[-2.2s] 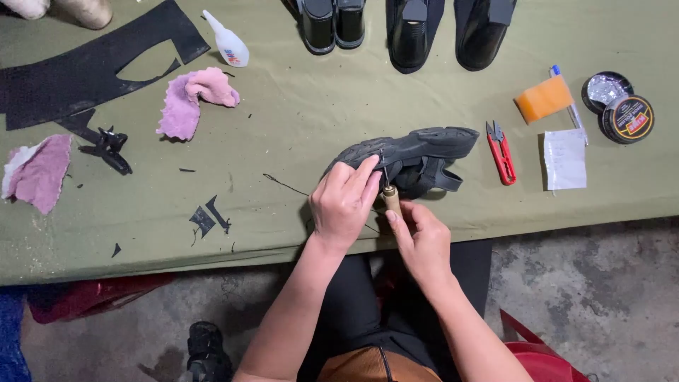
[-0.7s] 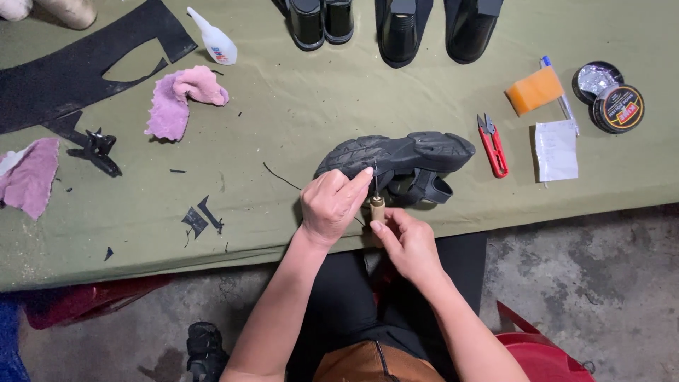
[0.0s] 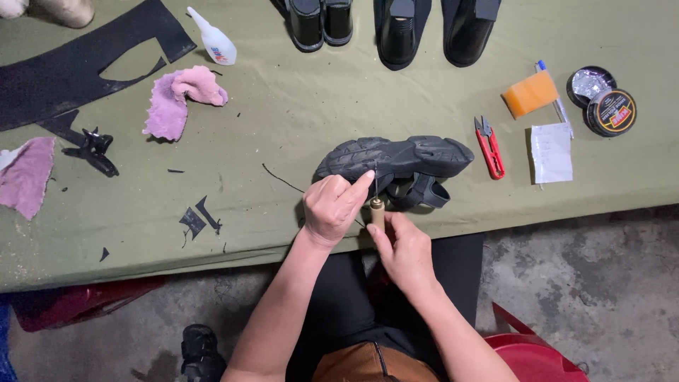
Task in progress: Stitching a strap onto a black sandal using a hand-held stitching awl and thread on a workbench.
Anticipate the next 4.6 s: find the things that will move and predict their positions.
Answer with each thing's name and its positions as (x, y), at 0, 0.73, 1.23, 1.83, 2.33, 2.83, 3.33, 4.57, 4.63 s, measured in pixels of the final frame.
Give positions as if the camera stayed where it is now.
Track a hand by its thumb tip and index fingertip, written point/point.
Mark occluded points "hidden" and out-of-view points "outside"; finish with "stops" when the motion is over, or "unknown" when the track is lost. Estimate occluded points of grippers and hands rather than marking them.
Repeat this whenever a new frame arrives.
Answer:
wooden-handled stitching awl: (378, 209) (380, 211) (375, 214) (381, 198) stops
black thread: (298, 189) (297, 190) (296, 191) (293, 190) (283, 189) (291, 192) (288, 190) (300, 196) (300, 196)
left hand: (355, 179)/(372, 172) (354, 180)/(372, 174) (353, 180)/(370, 175) (361, 163)/(369, 156) (346, 167)/(354, 165) (353, 180)/(357, 178) (352, 202)/(355, 184) (360, 179)/(356, 182) (358, 182)/(355, 180)
right hand: (372, 229)/(381, 221) (373, 231)/(387, 222) (371, 236)/(369, 228) (377, 220)/(385, 215) (387, 217)/(394, 202) (385, 223)/(391, 206) stops

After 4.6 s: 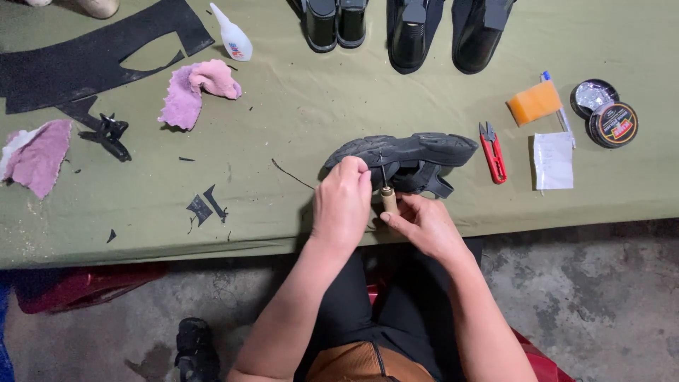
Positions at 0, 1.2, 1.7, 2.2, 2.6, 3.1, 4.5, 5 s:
left hand: (364, 175)/(361, 173) (350, 174)/(364, 156) (358, 172)/(364, 170) (363, 173)/(364, 176) (373, 174)/(372, 175) (376, 178)/(377, 182) (376, 178)/(372, 179) (380, 177)/(382, 171)
right hand: (387, 222)/(392, 204) (389, 193)/(380, 205) (391, 187)/(379, 208) (390, 188)/(379, 208) (391, 192)/(381, 206) (383, 200)/(387, 199) (389, 199)/(384, 214) (393, 202)/(385, 208)

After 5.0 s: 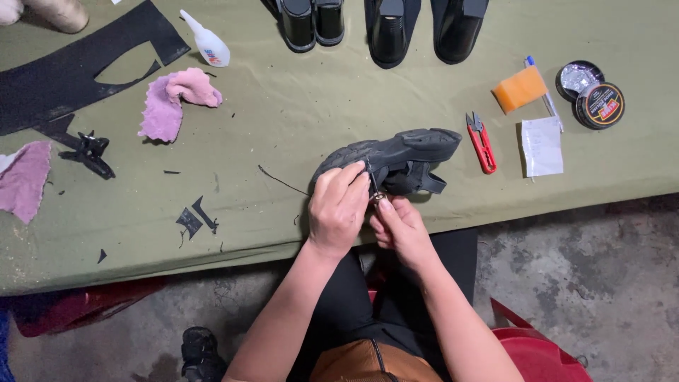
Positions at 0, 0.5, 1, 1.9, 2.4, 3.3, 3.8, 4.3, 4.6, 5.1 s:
wooden-handled stitching awl: (380, 202) (379, 204) (377, 203) (376, 205) (368, 212) (377, 207) (394, 188) (390, 186) stops
left hand: (366, 179)/(367, 173) (361, 175)/(361, 174) (360, 172)/(359, 174) (359, 172)/(359, 173) (357, 175)/(358, 175) (353, 181)/(356, 180) (344, 178)/(342, 178) (360, 161)/(347, 156) (360, 157)/(355, 156) (359, 153)/(360, 156)
right hand: (382, 202)/(375, 208) (379, 205)/(369, 207) (376, 210)/(383, 195) (371, 209)/(382, 199) (374, 209)/(360, 208) (373, 208)/(373, 212) (392, 192)/(390, 193) (387, 189)/(386, 188) (387, 188)/(382, 187) (385, 186)/(375, 169)

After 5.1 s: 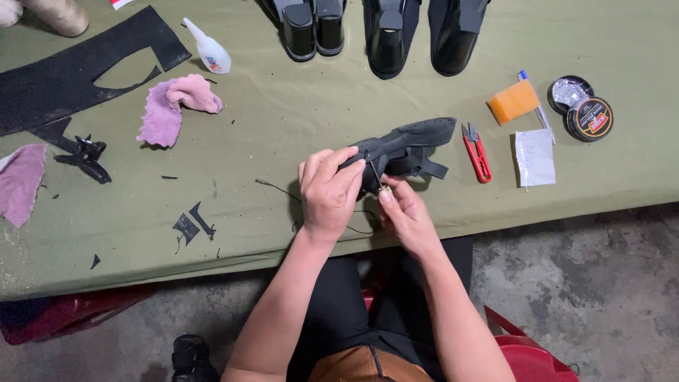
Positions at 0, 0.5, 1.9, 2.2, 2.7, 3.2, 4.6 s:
wooden-handled stitching awl: (385, 193) (382, 193) (380, 198) (378, 202) (383, 201) (384, 218) (384, 212)
left hand: (361, 162)/(363, 165) (358, 162)/(360, 166) (360, 164)/(360, 164) (362, 166)/(362, 167) (362, 165)/(362, 164) (337, 144)/(337, 151) (367, 181)/(364, 183)
right hand: (386, 195)/(375, 177) (383, 196)/(373, 177) (386, 199)/(376, 175) (385, 202)/(374, 185) (377, 202)/(381, 181) (389, 212)/(364, 197) (385, 213)/(373, 196)

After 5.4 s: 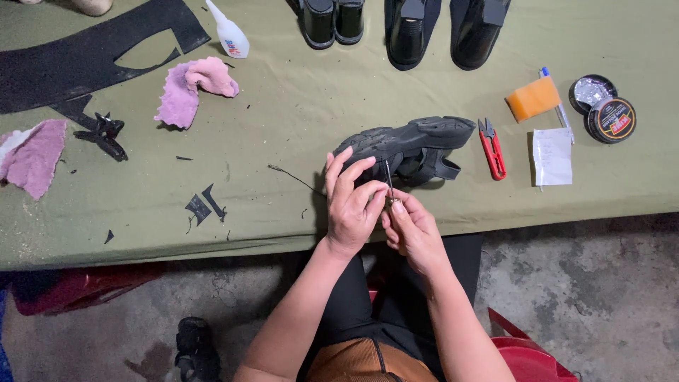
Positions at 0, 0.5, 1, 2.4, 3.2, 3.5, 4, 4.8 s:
wooden-handled stitching awl: (395, 204) (399, 206) (404, 202) (436, 188) (414, 209) (403, 206) (401, 205) (391, 202)
left hand: (386, 182)/(383, 184) (383, 176)/(380, 179) (377, 174)/(376, 176) (367, 166)/(371, 151) (378, 162)/(382, 162) (376, 160)/(379, 161) (375, 160)/(377, 162) (369, 160)/(370, 160)
right hand: (397, 205)/(384, 189) (399, 208)/(387, 192) (401, 202)/(391, 191) (403, 194)/(426, 170) (404, 212)/(405, 191) (401, 207)/(398, 193) (401, 207)/(398, 195) (394, 204)/(385, 190)

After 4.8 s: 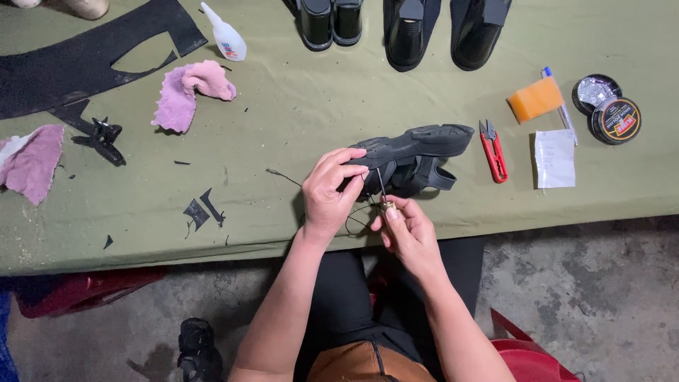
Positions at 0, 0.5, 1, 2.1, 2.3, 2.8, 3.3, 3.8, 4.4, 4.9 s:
wooden-handled stitching awl: (388, 209) (384, 204) (382, 200) (385, 195) (385, 193) (387, 191) (392, 195) (388, 193) stops
right hand: (391, 212)/(382, 197) (385, 207)/(384, 192) (379, 204)/(387, 190) (380, 198)/(390, 185) (378, 197)/(393, 184) (381, 195)/(396, 185) (389, 209)/(404, 197) (389, 205)/(390, 198) (391, 203)/(383, 196) (393, 200)/(384, 194)

